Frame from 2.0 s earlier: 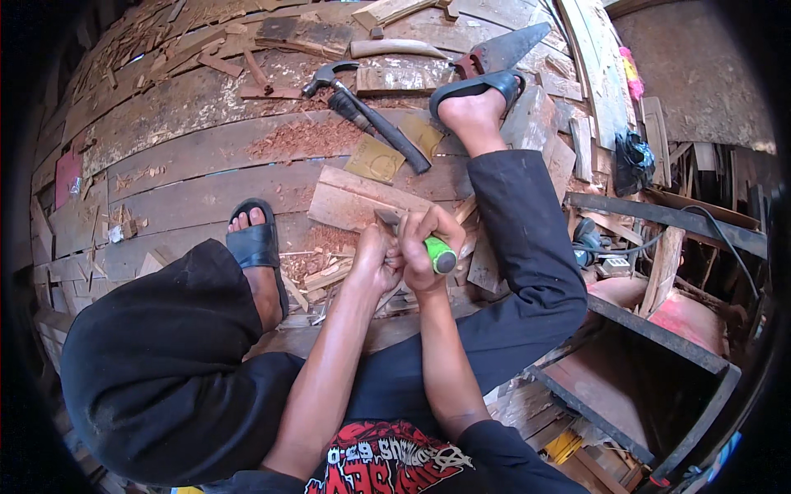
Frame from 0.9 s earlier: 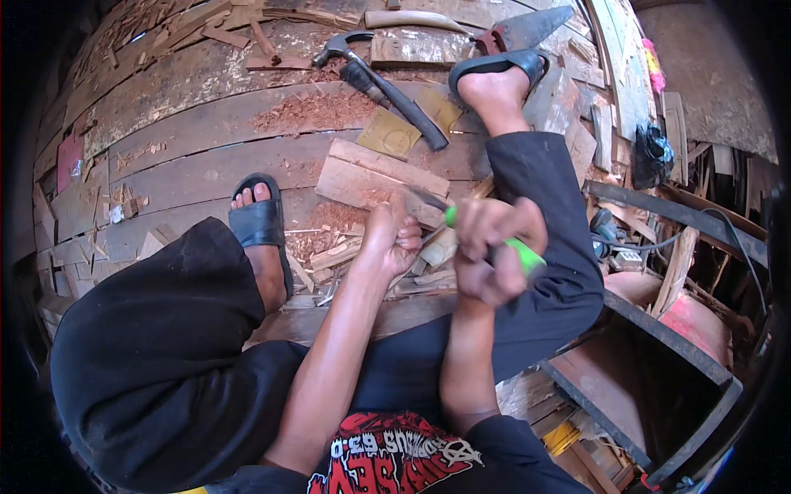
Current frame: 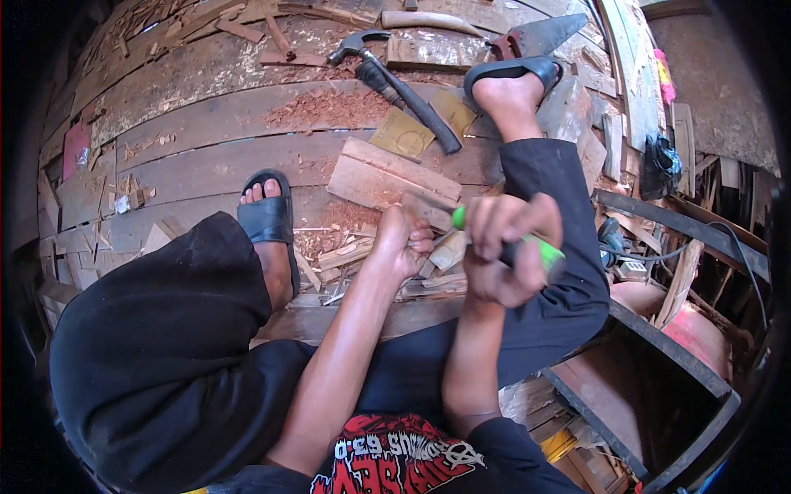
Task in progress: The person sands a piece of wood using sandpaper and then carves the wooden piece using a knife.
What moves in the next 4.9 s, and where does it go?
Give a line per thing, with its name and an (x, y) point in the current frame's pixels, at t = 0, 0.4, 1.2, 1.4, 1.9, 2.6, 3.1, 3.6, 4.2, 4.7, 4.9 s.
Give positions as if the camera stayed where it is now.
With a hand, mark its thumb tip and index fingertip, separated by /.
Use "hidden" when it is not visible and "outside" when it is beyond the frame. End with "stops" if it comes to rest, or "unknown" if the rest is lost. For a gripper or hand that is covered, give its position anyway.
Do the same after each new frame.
green-handled chisel knife: (480, 227) (482, 225) (461, 219) (465, 221) (496, 226) (461, 219) (495, 225) (479, 221) (488, 231) (456, 219) (486, 219)
right hand: (512, 221)/(505, 229) (500, 236)/(498, 235) (472, 217)/(482, 224) (484, 217)/(488, 223) (511, 223)/(505, 229) (466, 212)/(477, 218) (509, 226)/(511, 232) (504, 226)/(512, 230) (513, 240)/(519, 240) (464, 210)/(477, 221) (502, 217)/(511, 229)

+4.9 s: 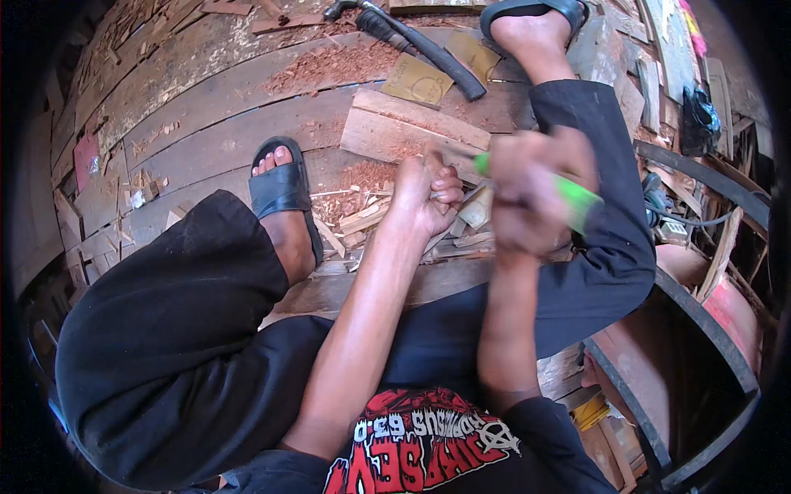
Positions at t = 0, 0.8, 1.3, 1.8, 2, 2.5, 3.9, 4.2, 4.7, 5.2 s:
green-handled chisel knife: (507, 170) (523, 175) (487, 167) (524, 161) (482, 162) (513, 162) (521, 164) (524, 168) (485, 160) (518, 158)
left hand: (428, 158)/(445, 155) (426, 164)/(440, 174) (434, 161)/(435, 173) (431, 155)/(438, 168) (433, 148)/(446, 167) (439, 149)/(451, 173) (448, 151)/(463, 178) (444, 148)/(460, 179) (452, 159)/(460, 169) (427, 156)/(453, 160)
right hand: (526, 167)/(539, 181) (577, 157)/(560, 177) (496, 153)/(512, 172) (530, 153)/(546, 177) (477, 151)/(496, 173) (508, 154)/(522, 176) (527, 161)/(544, 184) (538, 157)/(548, 182) (482, 145)/(504, 167) (524, 150)/(542, 173)

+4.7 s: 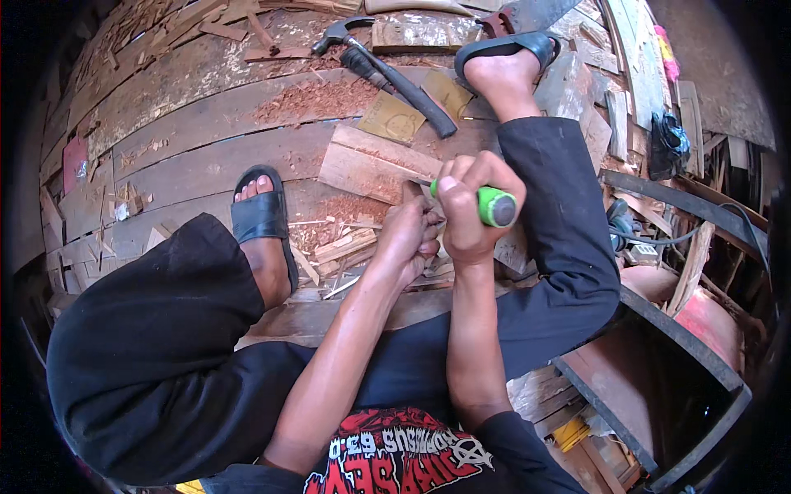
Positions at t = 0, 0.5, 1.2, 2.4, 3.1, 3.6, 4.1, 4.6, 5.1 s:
green-handled chisel knife: (457, 194) (487, 192) (494, 196) (437, 184) (463, 189) (445, 183) (443, 185) (490, 178) (508, 187)
small carved wooden peg: (414, 201) (415, 200) (420, 202) (417, 203) (415, 208) (417, 200) (419, 201) (422, 208) (387, 212)
left hand: (428, 191)/(436, 200) (405, 187)/(430, 191) (417, 188)/(431, 196) (413, 185)/(439, 193) (414, 190)/(436, 193) (414, 189)/(438, 195) (419, 191)/(439, 199) (416, 191)/(435, 201) (382, 190)/(404, 195)
right hand: (455, 179)/(475, 200) (493, 185)/(509, 206) (491, 197)/(509, 216) (437, 167)/(455, 181) (467, 180)/(488, 198) (434, 169)/(457, 183) (440, 172)/(463, 186) (484, 164)/(500, 183) (565, 151)/(543, 175)

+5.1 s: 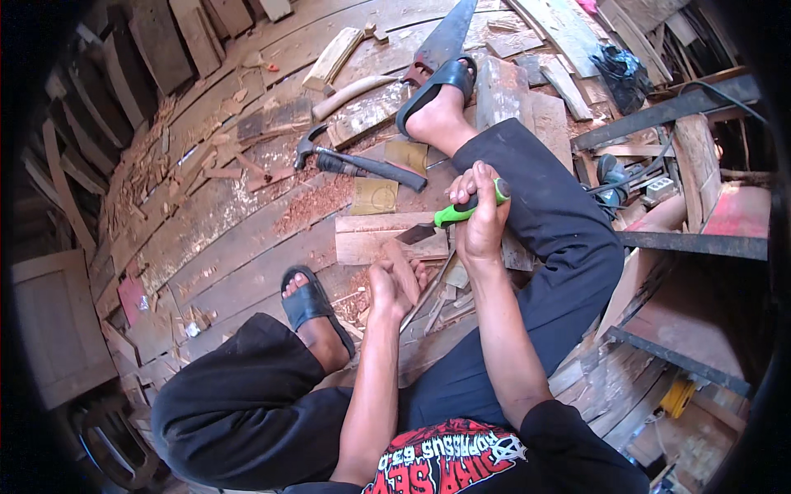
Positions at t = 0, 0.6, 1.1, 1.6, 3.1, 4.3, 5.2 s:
green-handled chisel knife: (452, 215) (400, 271) (389, 294) (412, 218) (371, 248) (359, 264) (370, 249)
small carved wooden peg: (402, 270) (348, 240) (319, 218) (369, 256) (384, 259) stops
left hand: (390, 256)/(410, 252) (317, 226)/(332, 215) (325, 213)/(315, 201) (356, 249)/(370, 244) (372, 240)/(388, 243) (372, 242)/(385, 236) (370, 239)/(378, 234)
right hand: (481, 163)/(477, 191) (399, 226)/(400, 235) (366, 264)/(372, 270) (409, 169)/(424, 194) (359, 241)/(379, 246) (346, 261)/(366, 258) (356, 242)/(376, 246)

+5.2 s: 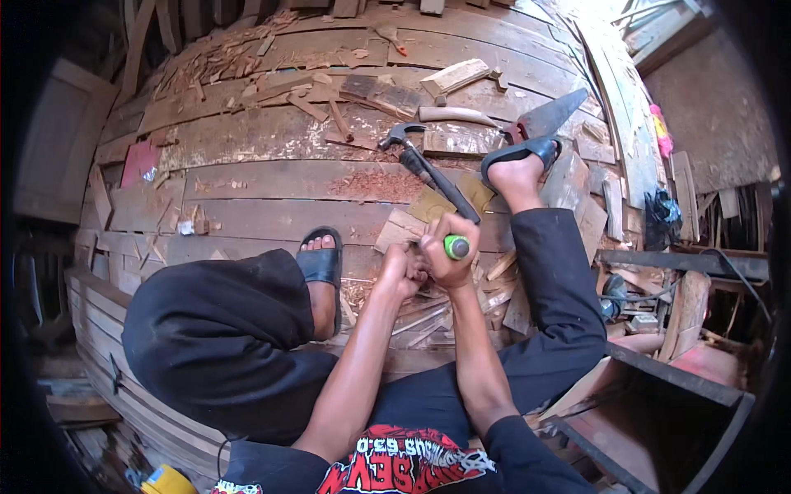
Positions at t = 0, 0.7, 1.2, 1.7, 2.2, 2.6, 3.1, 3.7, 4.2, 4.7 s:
green-handled chisel knife: (439, 246) (447, 234) (492, 233) (452, 243) (429, 245) (443, 237) (448, 238) (440, 240) (447, 237) (450, 240)
small carved wooden peg: (410, 261) (410, 256) (417, 252) (413, 252) (412, 259) (424, 255) stops
right hand: (431, 234)/(445, 247) (447, 236)/(457, 245) (507, 218)/(509, 235) (451, 243)/(465, 258) (429, 244)/(445, 253) (447, 239)/(462, 250) (461, 236)/(475, 245) (444, 234)/(459, 246) (446, 225)/(457, 241) (453, 227)/(462, 244)

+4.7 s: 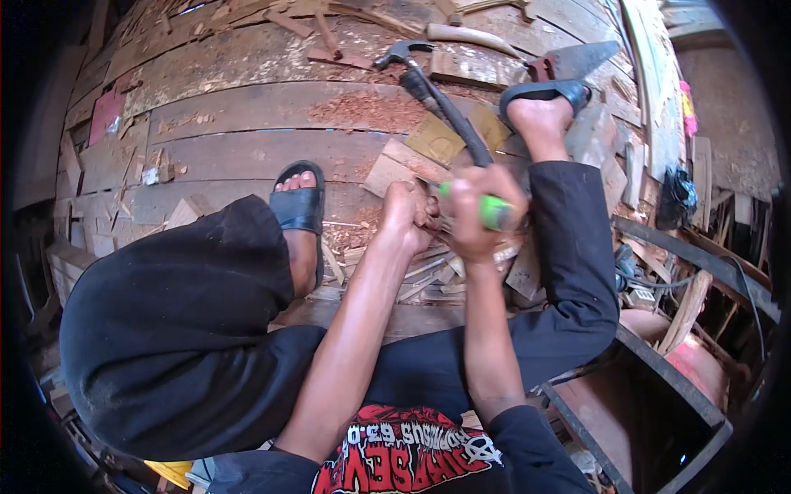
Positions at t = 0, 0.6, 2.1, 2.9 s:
green-handled chisel knife: (459, 198) (485, 224) (383, 254) (383, 254)
small carved wooden peg: (419, 201) (385, 173) (443, 157) (477, 189)
left hand: (415, 182)/(423, 185) (377, 158)/(402, 159) (474, 171)/(469, 144) (410, 172)/(428, 165)
right hand: (462, 178)/(472, 200) (496, 144)/(493, 168) (428, 184)/(445, 162) (469, 198)/(506, 164)

